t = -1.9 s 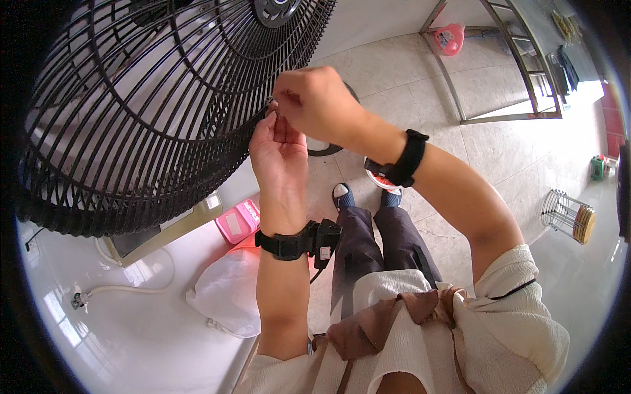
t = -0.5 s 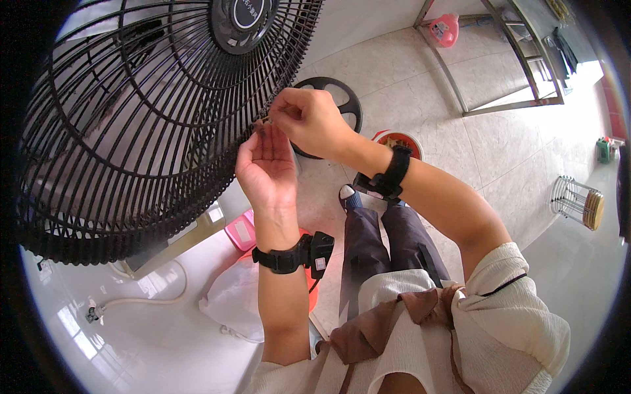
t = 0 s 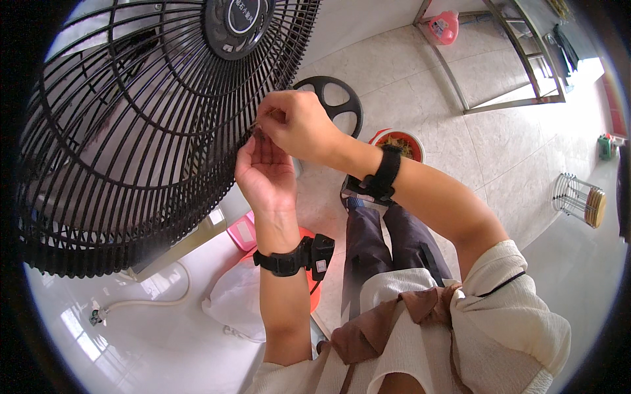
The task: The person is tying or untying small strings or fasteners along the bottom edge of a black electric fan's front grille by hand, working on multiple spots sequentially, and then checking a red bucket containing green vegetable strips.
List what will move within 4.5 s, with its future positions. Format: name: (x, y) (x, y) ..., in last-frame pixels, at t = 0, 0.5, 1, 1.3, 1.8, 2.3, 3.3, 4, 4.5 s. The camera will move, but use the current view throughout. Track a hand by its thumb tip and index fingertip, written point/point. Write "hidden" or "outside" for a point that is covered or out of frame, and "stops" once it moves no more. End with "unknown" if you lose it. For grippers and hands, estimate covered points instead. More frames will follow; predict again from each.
thin wooden toothpick: (255, 125) (251, 126) (256, 121) (261, 129) hidden hidden hidden hidden (270, 108)
left hand: (247, 141)/(256, 129) (248, 140)/(256, 131) (250, 139)/(257, 129) (246, 138)/(255, 132) (251, 130)/(256, 126) (257, 132)/(263, 121) (270, 123)/(273, 112) (266, 127)/(271, 114) (264, 127)/(268, 119)
right hand: (267, 125)/(266, 120) (262, 125)/(262, 122) (268, 117)/(269, 120) (276, 123)/(275, 121) (272, 116)/(277, 111) (264, 131)/(274, 126) (268, 118)/(275, 113) (267, 127)/(273, 121) (282, 107)/(283, 105)

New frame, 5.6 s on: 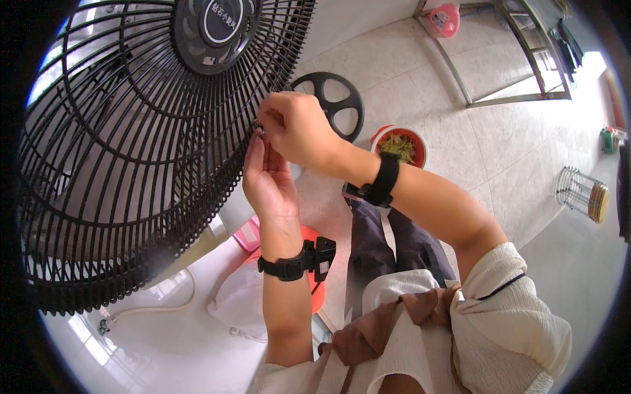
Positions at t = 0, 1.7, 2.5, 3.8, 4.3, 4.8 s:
thin wooden toothpick: (256, 121) hidden hidden hidden (264, 116) (270, 119)
left hand: (254, 142)/(259, 132) (258, 138)/(265, 125) (263, 129)/(277, 113) (269, 122)/(277, 116) (259, 133)/(265, 125) (255, 144)/(258, 142)
right hand: (266, 120)/(267, 119) (267, 131)/(275, 127) (276, 114)/(282, 110) (272, 115)/(273, 112) (275, 115)/(276, 112) (283, 124)/(282, 119)

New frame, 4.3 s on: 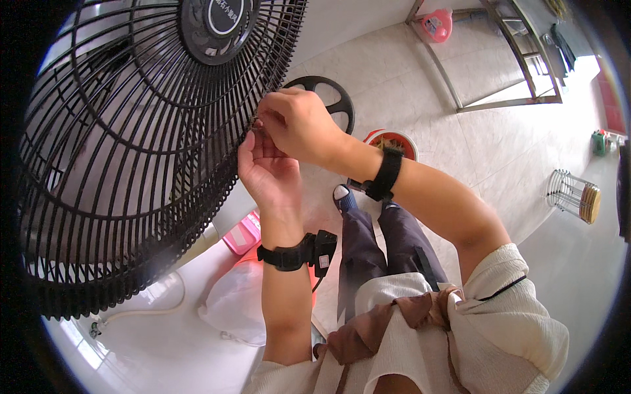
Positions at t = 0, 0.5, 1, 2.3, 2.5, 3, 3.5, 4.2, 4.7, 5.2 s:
thin wooden toothpick: (255, 118) (262, 122) (254, 122) (270, 126) (271, 124) (268, 126) (258, 125) (254, 130) stops
left hand: (251, 135)/(256, 127) (246, 146)/(249, 144) (247, 153)/(252, 149) (257, 140)/(262, 129) (254, 138)/(258, 129) (250, 134)/(255, 132) (252, 146)/(258, 141) (249, 151)/(256, 140) stops
right hand: (267, 118)/(267, 114) (274, 127)/(273, 122) (264, 130)/(266, 127) (277, 124)/(275, 121) (280, 123)/(275, 119) (279, 127)/(276, 124) (274, 129)/(271, 123) (266, 143)/(268, 138) stops

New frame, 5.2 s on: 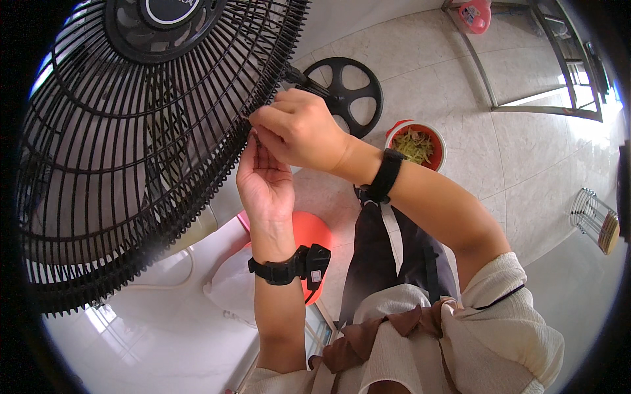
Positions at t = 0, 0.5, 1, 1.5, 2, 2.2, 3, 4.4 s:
thin wooden toothpick: (247, 118) (255, 124) (274, 140) (248, 119) (248, 121) (249, 123) hidden (246, 128)
left hand: (249, 141)/(255, 133) (247, 141)/(253, 133) (255, 146)/(263, 141) (238, 158)/(243, 151) (237, 154)/(242, 150) (233, 157)/(240, 151) (240, 156)/(245, 151) (243, 160)/(249, 154)
right hand: (262, 131)/(262, 126) (272, 129)/(266, 123) (286, 138)/(285, 132) (259, 125)/(259, 122) (255, 120)/(252, 122) (263, 125)/(262, 123) (248, 110)/(247, 110) (262, 138)/(265, 131)

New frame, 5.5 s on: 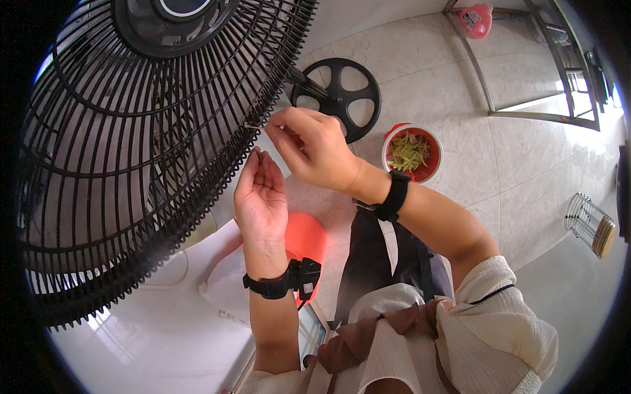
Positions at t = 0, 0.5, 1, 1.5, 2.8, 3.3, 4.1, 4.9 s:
thin wooden toothpick: (254, 127) (260, 121) (266, 115) (258, 119) hidden hidden (251, 126) hidden
left hand: (250, 160)/(255, 150) (252, 149)/(257, 140) (252, 148)/(258, 138) (245, 140)/(253, 130) (241, 154)/(249, 151) (253, 161)/(259, 157) (239, 164)/(246, 160) (237, 166)/(247, 161)
right hand: (276, 131)/(275, 126) (251, 116)/(251, 110) (284, 114)/(285, 114) (271, 116)/(270, 117) (272, 133)/(273, 129) (286, 144)/(287, 140) (262, 130)/(262, 133) (268, 139)/(270, 134)

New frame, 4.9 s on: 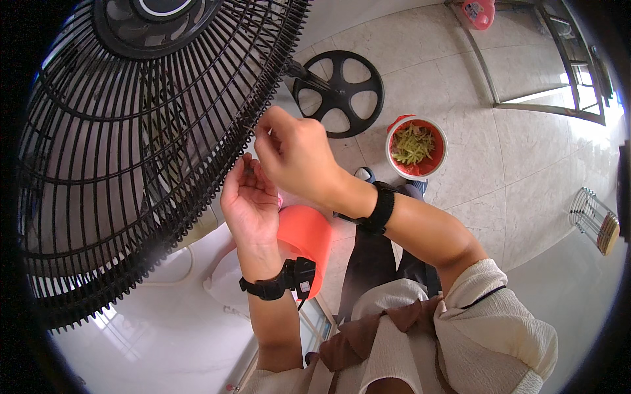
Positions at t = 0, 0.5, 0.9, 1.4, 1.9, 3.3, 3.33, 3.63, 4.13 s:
thin wooden toothpick: hidden hidden (244, 129) (272, 139) (257, 108) (255, 107) (258, 106) (255, 114) (255, 122)
left hand: (235, 162)/(245, 157) (232, 162)/(249, 149) (232, 159)/(241, 154) (259, 148)/(267, 142) (242, 142)/(248, 139) (242, 140)/(247, 135) (242, 139)/(247, 135) (246, 141)/(251, 137) (242, 145)/(248, 140)
right hand: (265, 134)/(267, 129) (246, 134)/(251, 132) (258, 128)/(253, 137) (281, 142)/(290, 141) (271, 111)/(275, 109) (270, 112)/(272, 113) (272, 112)/(275, 112) (266, 116)/(269, 116) (265, 122)/(266, 126)

